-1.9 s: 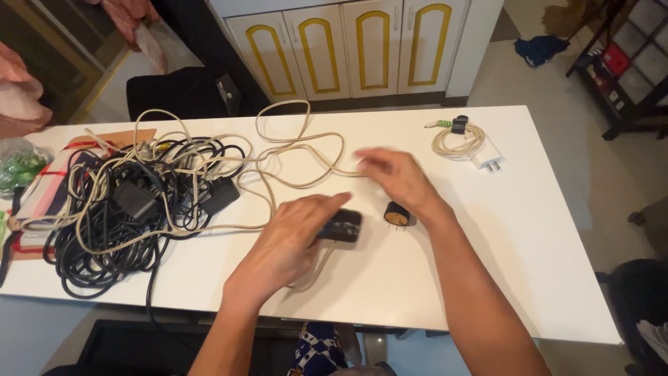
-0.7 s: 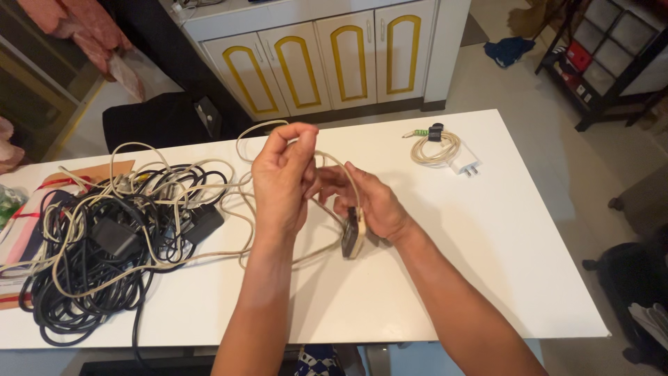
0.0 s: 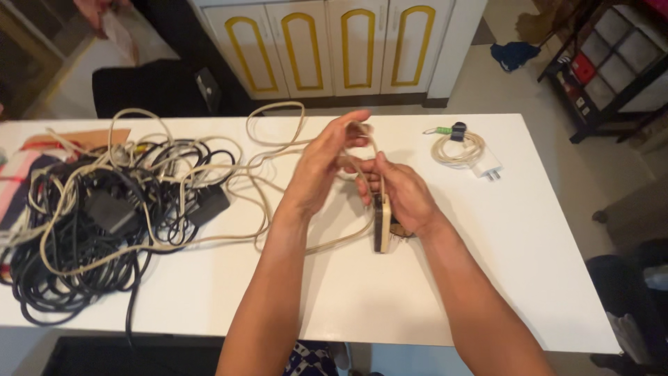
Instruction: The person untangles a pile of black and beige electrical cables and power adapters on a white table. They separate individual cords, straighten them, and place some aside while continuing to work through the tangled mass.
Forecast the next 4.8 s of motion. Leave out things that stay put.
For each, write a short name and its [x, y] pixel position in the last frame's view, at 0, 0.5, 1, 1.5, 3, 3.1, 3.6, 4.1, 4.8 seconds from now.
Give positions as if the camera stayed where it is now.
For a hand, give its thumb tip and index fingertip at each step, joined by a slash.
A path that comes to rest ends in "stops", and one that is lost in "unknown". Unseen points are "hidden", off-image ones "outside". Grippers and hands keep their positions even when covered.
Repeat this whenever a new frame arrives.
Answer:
beige extension cord with black socket block and round plug: [382, 221] [370, 220] [365, 212] [398, 172] [358, 164] [360, 166] [366, 173] [377, 170] [432, 153]
left hand: [336, 129]/[363, 117] [351, 141]/[352, 103] [336, 135]/[330, 92] [396, 187]/[390, 145] [342, 144]/[353, 139] [345, 146]/[355, 142] [354, 146]/[362, 143] [364, 149]/[363, 140] [386, 191]/[378, 180]
right hand: [382, 151]/[351, 169] [374, 158]/[349, 171] [364, 168]/[348, 172] [418, 138]/[401, 131] [398, 171]/[380, 128] [400, 155]/[362, 151] [379, 167]/[349, 170] [376, 184]/[358, 157] [416, 149]/[416, 130]

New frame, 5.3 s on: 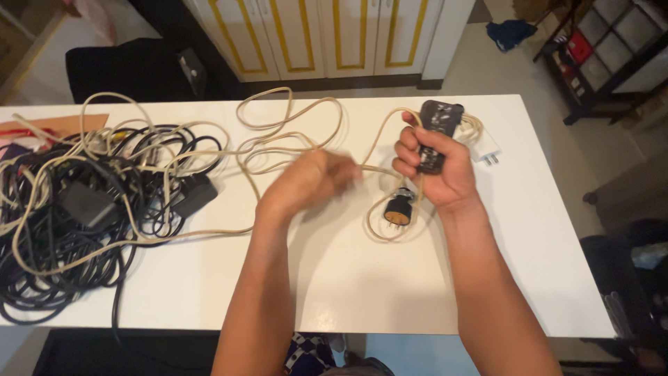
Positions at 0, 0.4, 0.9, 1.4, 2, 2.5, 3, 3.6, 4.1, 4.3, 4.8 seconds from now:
beige extension cord with black socket block and round plug: [435, 136] [429, 137] [411, 144] [399, 149] [348, 139] [289, 114] [359, 147] [369, 151] [440, 117] [459, 112] [466, 110]
left hand: [354, 177]/[356, 181] [360, 153]/[360, 165] [375, 137]/[377, 103] [367, 139]/[372, 116] [329, 109]/[332, 92] [255, 90]/[259, 79] [345, 119]/[350, 106] [364, 125]/[370, 111] [351, 178]/[356, 163] [347, 197]/[346, 193] [407, 195]/[402, 156]
right hand: [423, 131]/[407, 118] [415, 135]/[396, 122] [398, 136]/[378, 116] [383, 148]/[369, 136] [362, 169]/[342, 165] [358, 161]/[342, 161] [374, 155]/[356, 169] [355, 175]/[348, 172] [417, 129]/[410, 102] [436, 120]/[431, 92] [437, 116]/[440, 88]

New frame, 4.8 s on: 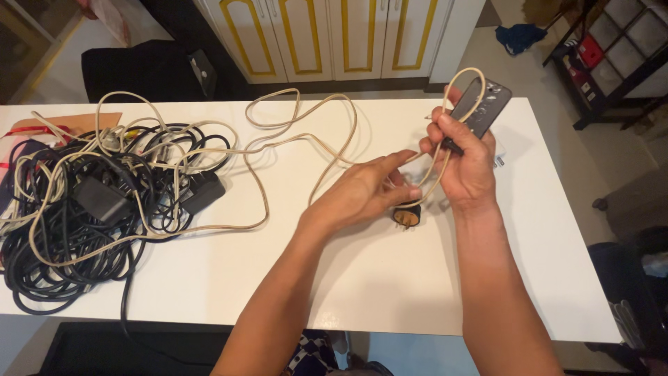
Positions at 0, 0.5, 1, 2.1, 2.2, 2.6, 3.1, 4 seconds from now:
beige extension cord with black socket block and round plug: [475, 113] [506, 117] [537, 130] [541, 103] [540, 102] [546, 104] [500, 118] [542, 106]
left hand: [415, 195]/[411, 157] [408, 172]/[410, 161] [381, 183]/[389, 181] [334, 151]/[347, 140] [340, 148]/[344, 131] [296, 142]/[311, 133] [375, 186]/[378, 169] [268, 146]/[276, 148]
right hand: [445, 118]/[449, 91] [482, 111]/[493, 91] [537, 109]/[534, 99] [533, 139]/[527, 93] [531, 140]/[525, 94] [538, 138]/[531, 94] [492, 155]/[471, 117] [533, 142]/[518, 103]

